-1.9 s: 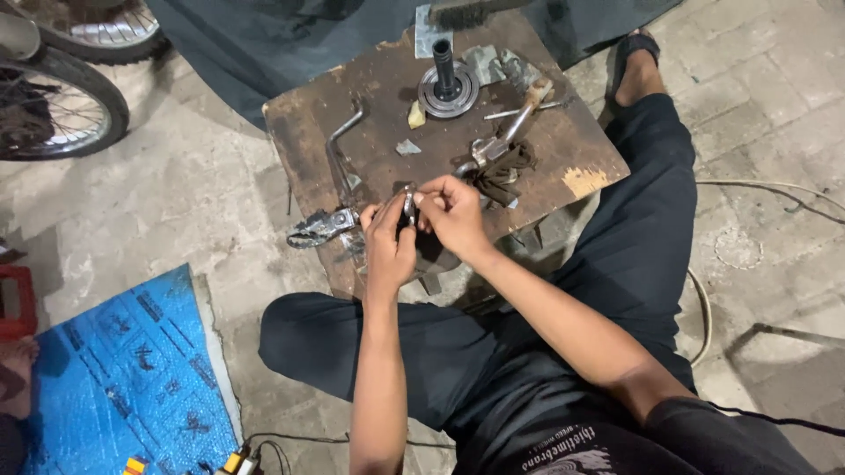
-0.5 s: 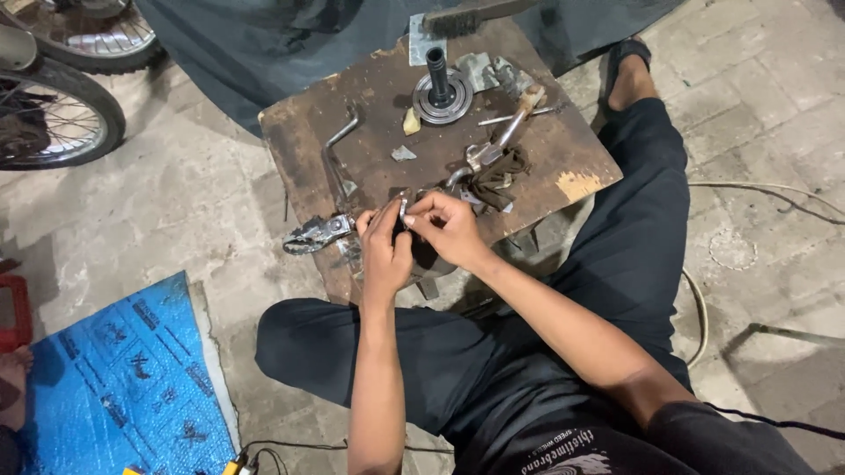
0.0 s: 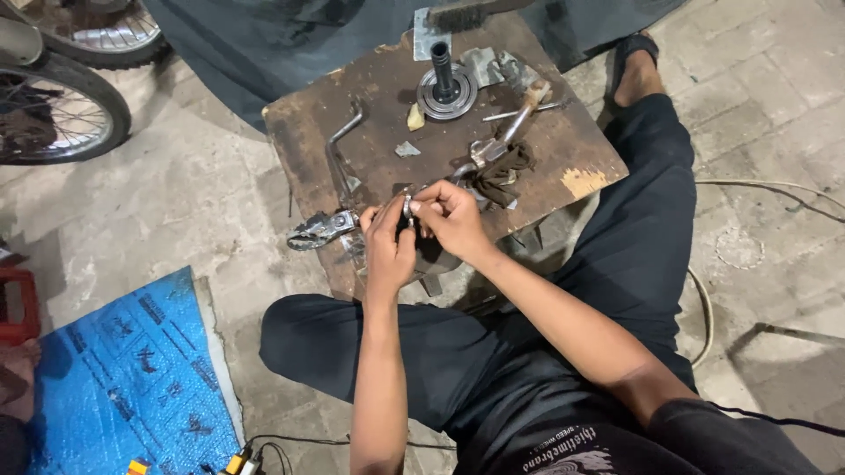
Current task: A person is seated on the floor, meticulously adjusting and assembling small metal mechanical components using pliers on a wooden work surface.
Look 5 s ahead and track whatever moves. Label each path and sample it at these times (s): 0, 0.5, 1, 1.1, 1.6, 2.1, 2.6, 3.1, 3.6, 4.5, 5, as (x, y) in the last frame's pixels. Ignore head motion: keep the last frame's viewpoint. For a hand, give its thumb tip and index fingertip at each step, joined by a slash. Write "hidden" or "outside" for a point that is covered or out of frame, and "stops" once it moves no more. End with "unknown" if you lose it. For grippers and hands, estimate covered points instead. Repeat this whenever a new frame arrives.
small piece of sandpaper: (411, 207) (410, 210) (413, 203) (412, 208) (415, 202) (411, 213) (415, 217) (415, 220) stops
left hand: (410, 229)/(409, 197) (409, 229)/(407, 197) (410, 230)/(411, 197) (409, 231)/(411, 199) (410, 229)/(413, 195) (410, 228)/(410, 198) (431, 226)/(415, 197) (534, 238)/(517, 237) (542, 237)/(512, 239) (541, 236)/(511, 243) (540, 235)/(506, 250)
right hand: (414, 206)/(414, 199) (413, 211)/(414, 203) (419, 203)/(419, 196) (417, 208)/(417, 199) (420, 204)/(420, 197) (418, 215)/(420, 207) (422, 216)/(420, 207) (421, 222)/(422, 213) stops

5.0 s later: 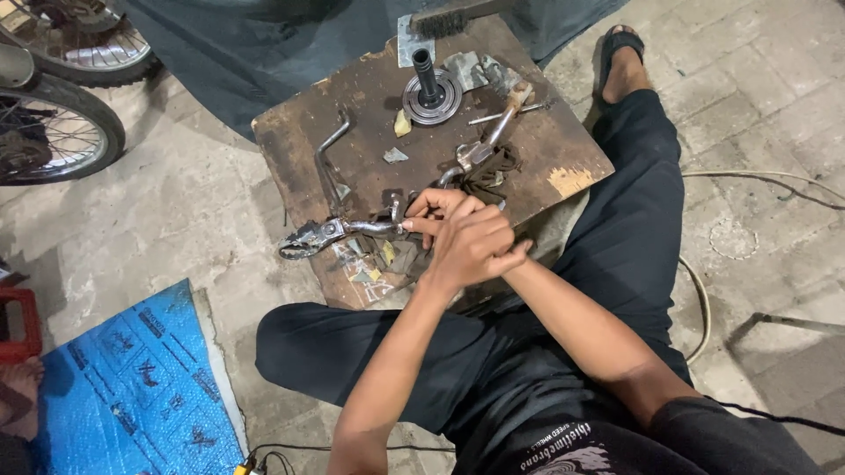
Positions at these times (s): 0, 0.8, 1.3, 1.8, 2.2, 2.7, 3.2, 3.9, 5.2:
small piece of sandpaper: (401, 227) (404, 224) (402, 207) (403, 210) (404, 211) (405, 213) (407, 211) (405, 213) (404, 217)
left hand: (527, 233)/(494, 250) (312, 231)/(332, 230) (377, 236)/(348, 228) (378, 228)/(346, 228) (379, 226)/(343, 223) (381, 226)/(345, 221) (376, 230)/(356, 221) (394, 229)/(352, 230) (372, 211)/(349, 219)
right hand: (409, 229)/(409, 217) (414, 226)/(414, 215) (409, 209)/(410, 200) (409, 213)/(408, 204) (411, 214)/(410, 205) (413, 215)/(412, 206) (414, 213)/(413, 204) (413, 217)/(413, 207) (411, 219)/(411, 210)

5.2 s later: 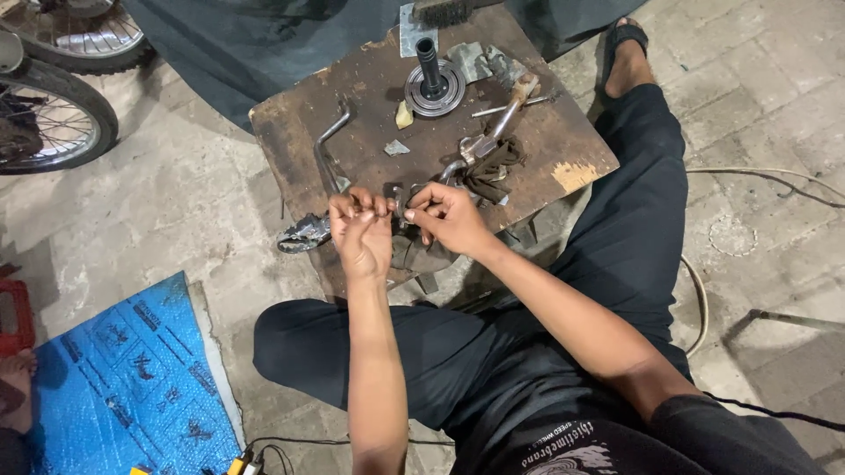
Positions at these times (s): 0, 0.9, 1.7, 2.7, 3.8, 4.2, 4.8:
left hand: (374, 208)/(350, 216) (362, 230)/(357, 222) (379, 210)/(373, 218) (387, 203)/(391, 196) stops

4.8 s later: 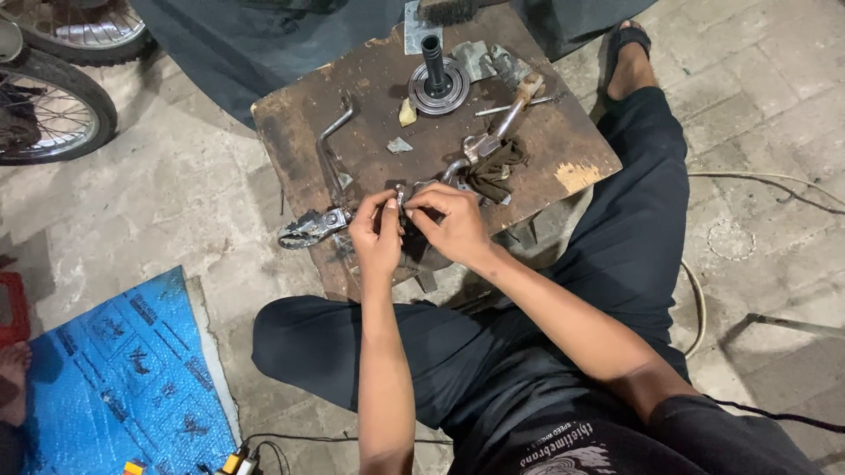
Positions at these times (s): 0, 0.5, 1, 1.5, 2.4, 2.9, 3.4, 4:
small piece of sandpaper: (405, 210) (410, 211) (406, 207) (411, 211) (417, 209) (423, 204) (413, 208) (408, 207)
right hand: (416, 211)/(405, 209) (419, 214)/(411, 212) (417, 209)/(406, 208) (421, 213)/(411, 213) (424, 209)/(417, 207) (428, 204)/(430, 206) (419, 213)/(415, 201) (414, 210)/(407, 206)

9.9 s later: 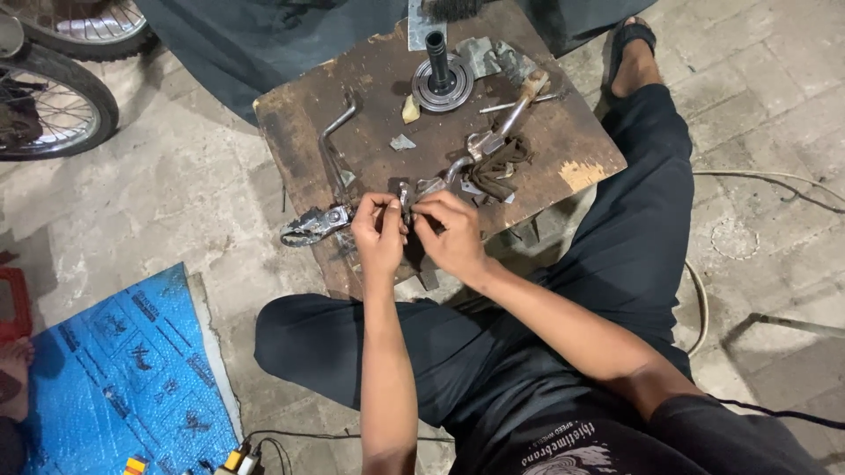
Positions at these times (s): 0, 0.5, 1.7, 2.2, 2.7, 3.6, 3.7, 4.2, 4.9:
small piece of sandpaper: (412, 212) (411, 212) (412, 215) (421, 209) (426, 202) (445, 182) stops
dirty gray-brown rag: hidden hidden hidden hidden hidden (447, 241) (450, 237) (433, 207) (435, 211)
left hand: (392, 202)/(397, 204) (392, 202)/(396, 202) (391, 201)/(395, 201) (408, 203)/(399, 202) (414, 207)/(398, 203) (454, 258)/(450, 250) (447, 255)/(449, 253) (411, 192)/(400, 196) (410, 196)/(401, 198)
right hand: (415, 214)/(408, 212) (417, 213)/(410, 211) (416, 216)/(409, 212) (424, 210)/(420, 207) (431, 205)/(429, 202) (450, 186)/(446, 183) (456, 179)/(454, 174) stops

